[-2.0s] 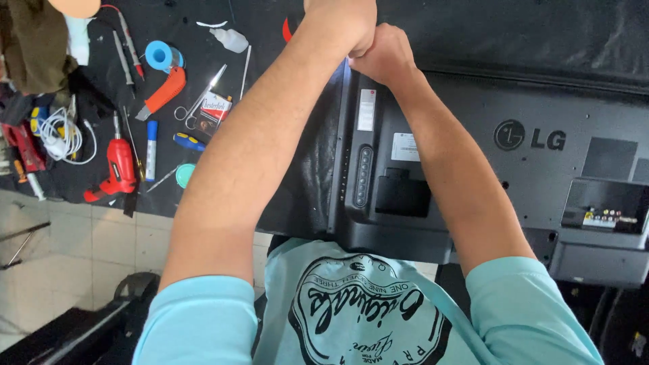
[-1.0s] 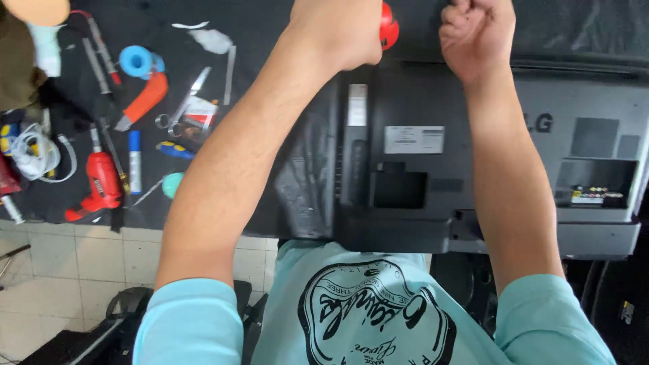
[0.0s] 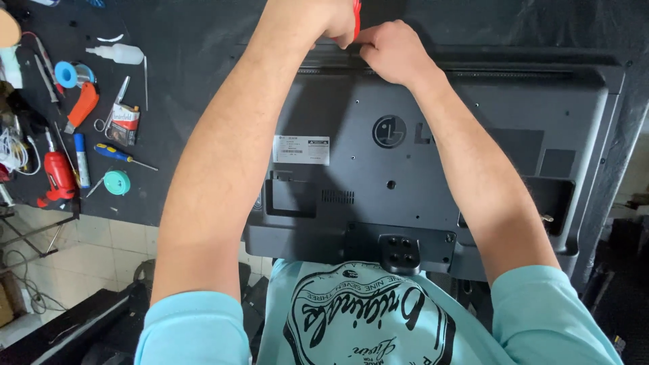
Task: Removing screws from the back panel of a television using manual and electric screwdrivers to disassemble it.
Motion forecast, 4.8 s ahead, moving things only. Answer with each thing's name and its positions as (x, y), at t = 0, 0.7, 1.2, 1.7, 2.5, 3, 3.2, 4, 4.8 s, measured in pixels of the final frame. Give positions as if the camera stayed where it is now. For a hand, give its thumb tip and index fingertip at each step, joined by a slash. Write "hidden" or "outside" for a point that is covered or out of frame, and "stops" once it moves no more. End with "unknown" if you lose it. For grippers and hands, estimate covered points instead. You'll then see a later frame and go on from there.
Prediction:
red and black electric screwdriver: hidden (359, 17) (366, 21) (357, 33) (340, 18) (392, 12) (422, 10) (529, 8) (439, 11)
right hand: (370, 48)/(347, 47) (371, 47)/(353, 52) (358, 49)/(379, 54) (354, 50)/(359, 50) (352, 46)/(352, 44) outside (453, 38)/(425, 27) (521, 46)/(503, 54) (501, 56)/(532, 58)

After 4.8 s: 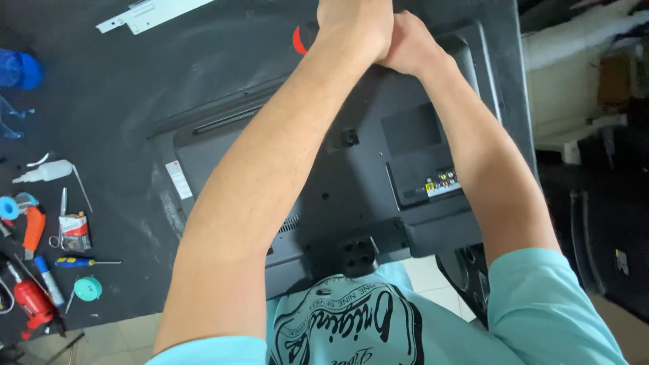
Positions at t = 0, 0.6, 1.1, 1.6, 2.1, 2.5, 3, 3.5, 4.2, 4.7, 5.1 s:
red and black electric screwdriver: (304, 39) (319, 15) (342, 31) (347, 8) outside outside outside outside outside (506, 35) (490, 40)
left hand: (380, 16)/(385, 13) (351, 20)/outside (333, 57)/(325, 47) (347, 41)/(327, 32) (447, 13)/outside (481, 7)/outside (486, 9)/outside (492, 12)/outside (490, 10)/outside (486, 57)/(483, 39) (471, 62)/(468, 36)
right hand: (381, 53)/(403, 46) (362, 41)/(379, 40) (349, 50)/(340, 55) (347, 33)/(344, 37) (469, 4)/(441, 1) (504, 19)/(471, 12) (508, 22)/(477, 15) (475, 30)/(501, 31) (472, 26)/(481, 32) (482, 4)/(476, 8) (482, 6)/(476, 11)

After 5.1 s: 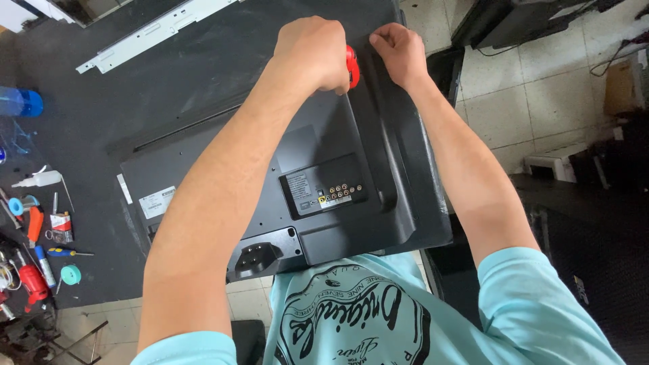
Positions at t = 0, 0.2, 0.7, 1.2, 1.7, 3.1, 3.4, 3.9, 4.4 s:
red and black electric screwdriver: (351, 68) (352, 70) (314, 75) (354, 72) (360, 71) (351, 75) (337, 160) (353, 176) (373, 126)
left hand: (337, 88)/(332, 66) (338, 88)/(334, 65) (369, 74)/(372, 79) (329, 82)/(330, 74) (336, 81)/(338, 77) (336, 94)/(331, 81) (318, 176)/(315, 163) (333, 196)/(330, 186) (354, 143)/(352, 135)
right hand: (374, 35)/(374, 39) (374, 35)/(375, 39) (395, 35)/(400, 52) (362, 94)/(357, 83) (362, 95)/(373, 101) (359, 85)/(357, 82) (359, 81)/(358, 83) (427, 120)/(422, 125) (409, 139)/(403, 128)

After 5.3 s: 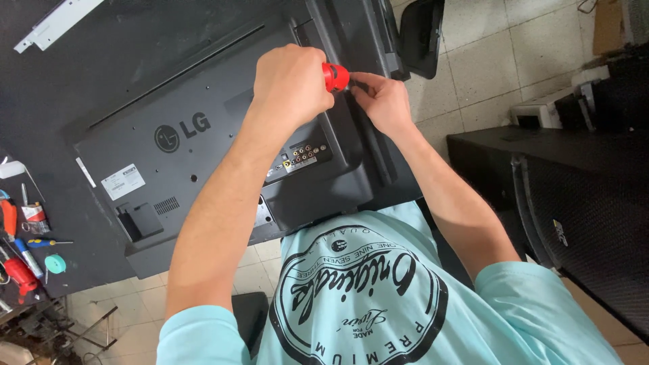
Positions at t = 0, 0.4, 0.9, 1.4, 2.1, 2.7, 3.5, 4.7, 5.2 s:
red and black electric screwdriver: (334, 77) (336, 77) (353, 73) (281, 91) (346, 75) (323, 132) (322, 133) (287, 120) (274, 133)
left hand: (313, 95)/(312, 86) (313, 93)/(314, 87) (321, 84)/(331, 87) (329, 79)/(339, 81) (329, 88)/(328, 86) (310, 156)/(305, 143) (309, 155)/(303, 145) (329, 120)/(339, 133) (321, 126)/(329, 130)
right hand: (357, 89)/(350, 77) (357, 89)/(349, 75) (362, 81)/(370, 91) (365, 84)/(376, 90) (359, 80)/(356, 77) (363, 69)/(359, 70) (352, 120)/(345, 110) (372, 124)/(383, 133) (358, 118)/(377, 126)

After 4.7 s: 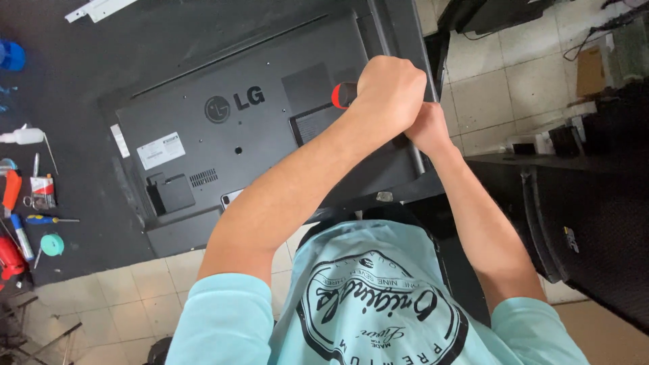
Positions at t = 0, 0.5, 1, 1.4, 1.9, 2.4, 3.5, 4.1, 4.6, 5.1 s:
red and black electric screwdriver: (346, 95) (334, 105) (399, 136) (426, 162) (428, 161) (435, 164) (386, 162) (334, 145) (333, 141) (338, 140)
left hand: (386, 98)/(395, 110) (379, 102)/(387, 106) (381, 152)/(379, 143) (407, 171)/(410, 161) (407, 174)/(412, 161) (417, 169)/(422, 165) (436, 163)/(436, 171) (324, 167)/(318, 159) (321, 161)/(318, 151) (319, 159)/(320, 153)
right hand: (408, 119)/(421, 126) (400, 109)/(421, 115) (397, 99)/(395, 97) (451, 125)/(444, 123) (427, 166)/(423, 157) (427, 163)/(423, 159) (435, 163)/(440, 170) (443, 137)/(435, 144) (446, 139)/(442, 154) (443, 136)/(440, 151)

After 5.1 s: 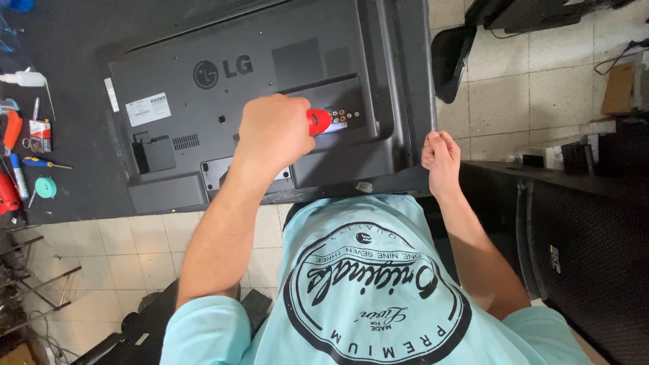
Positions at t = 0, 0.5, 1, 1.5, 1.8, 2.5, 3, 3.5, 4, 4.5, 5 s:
red and black electric screwdriver: (317, 122) (330, 114) (327, 112) (315, 111) (307, 112) (269, 163) (265, 170) (277, 155) (281, 149) (219, 193) (97, 234)
bunch of small black screws: hidden (417, 138) (379, 125) (343, 113) (343, 115) (334, 115) (337, 115) (339, 111) (344, 89) (350, 57) hidden
left hand: (295, 138)/(297, 133) (303, 119)/(306, 128) (299, 116)/(299, 123) (288, 126)/(289, 121) (279, 130)/(278, 125) (267, 184)/(264, 165) (266, 194)/(260, 167) (279, 179)/(272, 152) (283, 172)/(275, 145) (222, 211)/(221, 187) (101, 249)/(98, 229)
right hand: (434, 134)/(427, 149) (427, 122)/(420, 126) (354, 127)/(354, 121) (340, 118)/(340, 112) (334, 117)/(337, 113) (341, 117)/(340, 116) (339, 118)/(336, 114) (336, 117)/(339, 112) (331, 118)/(338, 112) (352, 53)/(346, 50) (114, 83)/(131, 103)

